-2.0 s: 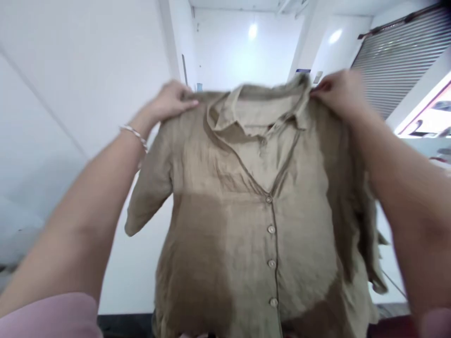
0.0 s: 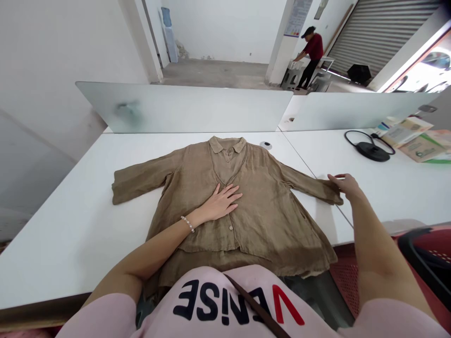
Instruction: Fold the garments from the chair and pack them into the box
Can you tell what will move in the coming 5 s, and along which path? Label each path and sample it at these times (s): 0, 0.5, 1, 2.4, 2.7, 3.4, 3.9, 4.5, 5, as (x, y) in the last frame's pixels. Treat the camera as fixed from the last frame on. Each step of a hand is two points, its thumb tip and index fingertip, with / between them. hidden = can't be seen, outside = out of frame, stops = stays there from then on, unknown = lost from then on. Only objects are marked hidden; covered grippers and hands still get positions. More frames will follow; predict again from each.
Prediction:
left hand: (237, 205)/(242, 195) (237, 205)/(242, 195) (236, 204)/(241, 195) (139, 189)/(140, 189) (139, 181)/(135, 178) (213, 185)/(218, 177) (220, 180)/(223, 174) (196, 146)/(196, 143) (194, 138)/(193, 137)

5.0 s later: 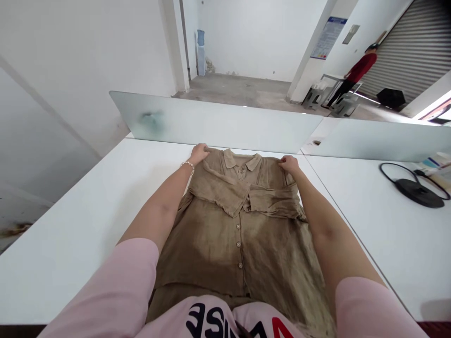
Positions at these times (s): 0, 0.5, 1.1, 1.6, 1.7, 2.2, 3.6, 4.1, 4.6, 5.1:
khaki button-up shirt: (240, 227) (241, 219) (245, 245) (248, 255) (248, 253) (244, 248) (210, 252) (206, 246) (194, 249) (198, 248)
left hand: (210, 153)/(208, 152) (208, 129)/(207, 126) (178, 240)/(185, 243) (172, 262)/(183, 262) (173, 267)/(184, 265) (247, 285)/(259, 265) (213, 180)/(232, 193) (213, 209)/(212, 187) (170, 211)/(165, 195) (183, 246)/(167, 209)
right hand: (279, 164)/(280, 163) (296, 139)/(298, 138) (324, 271)/(317, 260) (346, 286)/(338, 277) (338, 289)/(331, 282) (346, 280)/(349, 273) (197, 265)/(187, 237) (161, 318)/(156, 282) (215, 273)/(210, 253) (217, 256)/(214, 237)

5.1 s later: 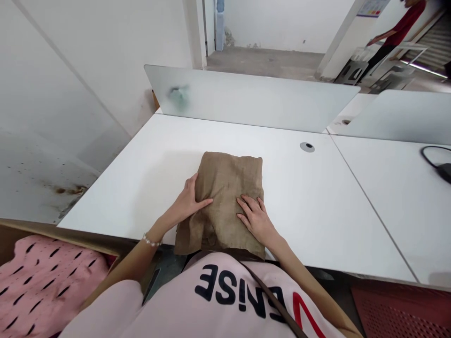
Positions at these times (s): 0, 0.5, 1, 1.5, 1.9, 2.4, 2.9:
khaki button-up shirt: (224, 205) (222, 203) (225, 205) (224, 206) (228, 205) (215, 206) outside
left hand: (213, 201)/(200, 172) (168, 192)/(169, 178) (256, 186)/(262, 172) (224, 163)/(224, 156) (222, 169)/(212, 165) (203, 166)/(197, 163) unknown
right hand: (240, 213)/(237, 200) (240, 214)/(237, 201) (241, 214)/(237, 202) (241, 214)/(238, 201) (241, 214)/(238, 201) (251, 208)/(249, 195) (249, 206)/(251, 192)

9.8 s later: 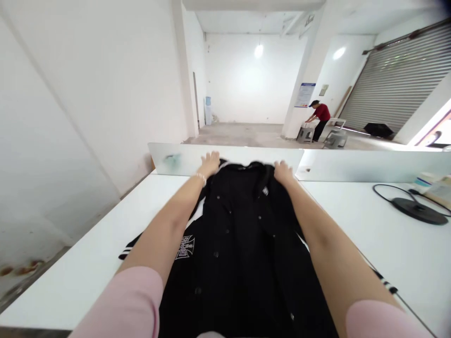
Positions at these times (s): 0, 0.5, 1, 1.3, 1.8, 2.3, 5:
black varsity jacket: (243, 244) (238, 253) (244, 255) (246, 255) (256, 255) (257, 249) (253, 255)
left hand: (223, 159)/(221, 152) (193, 243)/(195, 230) (188, 283)/(189, 259) (226, 242)/(230, 233) (267, 200)/(265, 193) (257, 180)/(258, 178) (256, 181)/(255, 177)

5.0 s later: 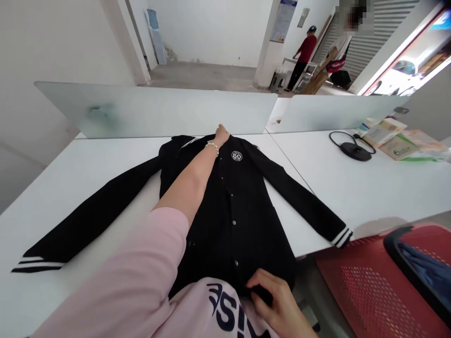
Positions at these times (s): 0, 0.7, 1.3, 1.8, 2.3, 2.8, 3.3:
black varsity jacket: (225, 211) (216, 210) (220, 204) (222, 206) (220, 209) (218, 209) (218, 206)
left hand: (227, 134)/(226, 130) (212, 155)/(214, 150) (186, 156)/(184, 148) (188, 148)/(188, 144) unknown
right hand: (257, 295)/(246, 294) (226, 296)/(221, 299) (189, 260)/(183, 245) (180, 281)/(177, 270) (204, 273)/(207, 265) (190, 298)/(180, 296) (213, 302)/(210, 282)

